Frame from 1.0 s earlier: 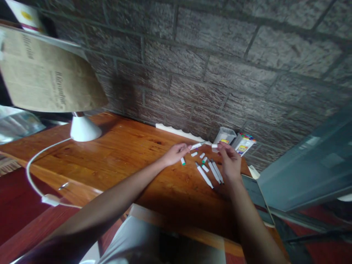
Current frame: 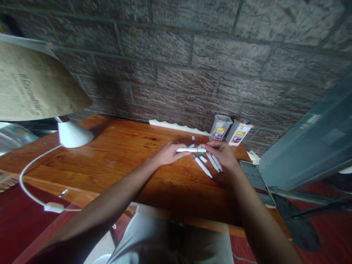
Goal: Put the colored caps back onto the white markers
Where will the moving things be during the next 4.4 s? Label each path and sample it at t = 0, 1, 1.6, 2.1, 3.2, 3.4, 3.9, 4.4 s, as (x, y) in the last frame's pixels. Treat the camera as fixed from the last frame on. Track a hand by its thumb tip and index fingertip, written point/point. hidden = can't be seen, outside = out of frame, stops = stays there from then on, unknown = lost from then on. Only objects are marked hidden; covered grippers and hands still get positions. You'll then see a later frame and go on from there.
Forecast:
white marker with dark tip: (189, 150) (201, 164) (196, 150) (192, 156) (209, 146) (204, 142) (205, 142) (196, 143)
left hand: (190, 154)/(189, 154) (197, 169)/(194, 166) (191, 146)/(189, 141) (168, 125)/(184, 128) (198, 159)/(199, 160) (194, 151)/(193, 148) (194, 151)/(194, 148) (187, 139)/(187, 137)

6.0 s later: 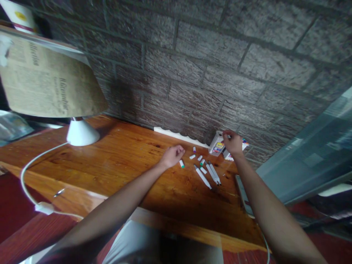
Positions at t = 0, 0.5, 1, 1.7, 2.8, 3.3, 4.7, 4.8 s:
white marker with purple tip: (203, 177) (204, 179) (202, 171) (204, 166) (221, 165) (216, 159) (220, 161) (219, 161)
white cap with green end: (182, 164) (182, 164) (189, 155) (194, 159) (192, 165) (188, 155) stops
left hand: (185, 153)/(184, 155) (181, 168)/(187, 167) (190, 159)/(191, 152) (193, 165)/(193, 157) (193, 168)/(195, 162) (190, 151)/(188, 151) (192, 150)/(188, 155) (192, 150)/(187, 155)
right hand: (222, 136)/(221, 136) (200, 172)/(200, 173) (201, 169)/(199, 167) (208, 162)/(204, 160) (216, 154)/(212, 156) (208, 157)/(208, 154) (211, 156)/(210, 154) (211, 156)/(210, 154)

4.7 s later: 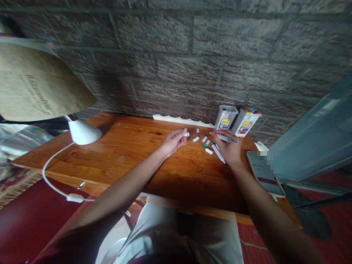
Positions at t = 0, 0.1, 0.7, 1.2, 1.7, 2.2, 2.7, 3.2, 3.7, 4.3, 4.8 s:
white marker with purple tip: (224, 138) (223, 139) (224, 136) (232, 133) (234, 132) (220, 134) (220, 133) (221, 140) (228, 133) (225, 135) (209, 135)
white cap with green end: (186, 135) (188, 135) (194, 147) stops
white cap with purple end: (198, 131) (198, 131) (198, 131) (198, 131) (197, 131) (192, 132) (193, 134) (195, 136) (195, 135) (196, 135) (199, 140)
left hand: (189, 131)/(187, 137) (189, 130)/(186, 137) (198, 150)/(198, 149) (193, 134)/(196, 135) (197, 133)/(199, 133) (192, 135)/(189, 131) (193, 135)/(194, 131) (194, 136)/(197, 135) (194, 135)/(196, 134) (194, 135)/(197, 134) (200, 146)/(202, 141)
right hand: (212, 134)/(211, 132) (213, 134)/(212, 133) (214, 131)/(214, 134) (229, 125)/(224, 133) (231, 125)/(223, 131) (217, 128)/(214, 135) (217, 129)/(212, 131) (208, 137)/(206, 135) (217, 133)/(215, 131) (215, 133)/(214, 132) (205, 139)/(201, 140)

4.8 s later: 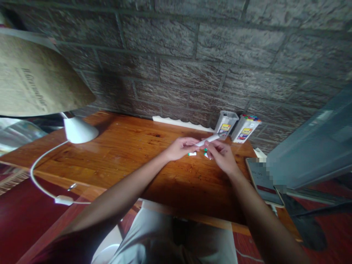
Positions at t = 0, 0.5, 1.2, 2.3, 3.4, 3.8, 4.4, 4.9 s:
white marker with purple tip: (209, 140) (194, 123) (203, 142) (202, 150) (198, 145) (189, 148) (215, 150) (219, 150)
white cap with purple end: (199, 144) (190, 134) (195, 148) (189, 149) (189, 147) hidden hidden hidden
white cap with purple end: (203, 143) (203, 143) (225, 130) (215, 151) (207, 145) hidden hidden hidden
left hand: (200, 150)/(202, 145) (193, 139)/(195, 136) (197, 152)/(199, 147) (199, 152)/(198, 152) (199, 149)/(199, 145) (179, 124)/(191, 126) (181, 129)/(194, 133) (194, 137)/(196, 144)
right hand: (205, 144)/(201, 145) (205, 140)/(204, 141) (224, 133)/(227, 128) (224, 131)/(215, 138) (208, 138)/(205, 145) (194, 153)/(191, 154) (238, 130)/(223, 150) (239, 132)/(228, 150)

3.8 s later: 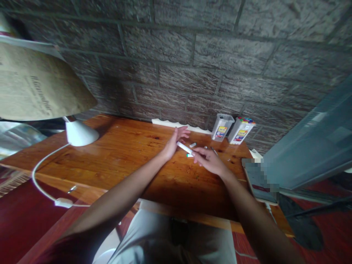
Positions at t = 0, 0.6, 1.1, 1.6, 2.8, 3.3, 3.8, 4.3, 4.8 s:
white marker with purple tip: (188, 150) (213, 151) (216, 152) (211, 144) (195, 142) (198, 146) (234, 108) (219, 126) (222, 126)
left hand: (178, 127)/(189, 129) (180, 132)/(193, 136) (192, 140)/(194, 146) (199, 152)/(199, 149) (189, 136)/(187, 133) (189, 135)/(192, 138) (190, 138)/(191, 144) (190, 139)/(191, 147) (194, 158)/(192, 155)
right hand: (193, 155)/(190, 156) (233, 132)/(220, 151) (234, 134)/(224, 151) (231, 134)/(222, 141) (203, 142)/(202, 155) (197, 150)/(195, 147) (231, 108)/(236, 107) (223, 118)/(223, 123) (210, 149)/(212, 151)

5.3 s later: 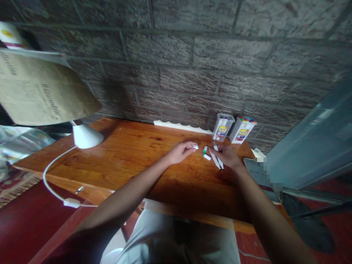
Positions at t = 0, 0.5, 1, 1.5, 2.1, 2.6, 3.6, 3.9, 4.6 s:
white cap with green end: (195, 147) (197, 148) (197, 149) (196, 150) (198, 148) (193, 141) (198, 155) (199, 155) (197, 152)
white marker with green tip: (219, 159) (219, 148) (220, 143) (216, 143) (204, 138) (195, 129) (207, 147) (208, 146) (200, 140)
white cap with green end: (205, 150) (205, 150) (205, 150) (205, 150) (205, 150) (205, 154) (223, 135) (218, 138) (202, 130)
left hand: (196, 151)/(198, 149) (199, 153)/(197, 148) (200, 155)/(198, 149) (201, 155)/(199, 151) (201, 153)/(200, 151) (196, 145)/(196, 143) (200, 160)/(200, 157) (201, 161)/(200, 158) (201, 159)/(196, 155)
right hand: (209, 149)/(214, 155) (208, 144)/(209, 154) (216, 138)/(212, 143) (213, 140)/(210, 144) (207, 145)/(204, 142) (205, 156)/(200, 151) (230, 133)/(223, 139) (223, 135)/(219, 142) (207, 155)/(210, 154)

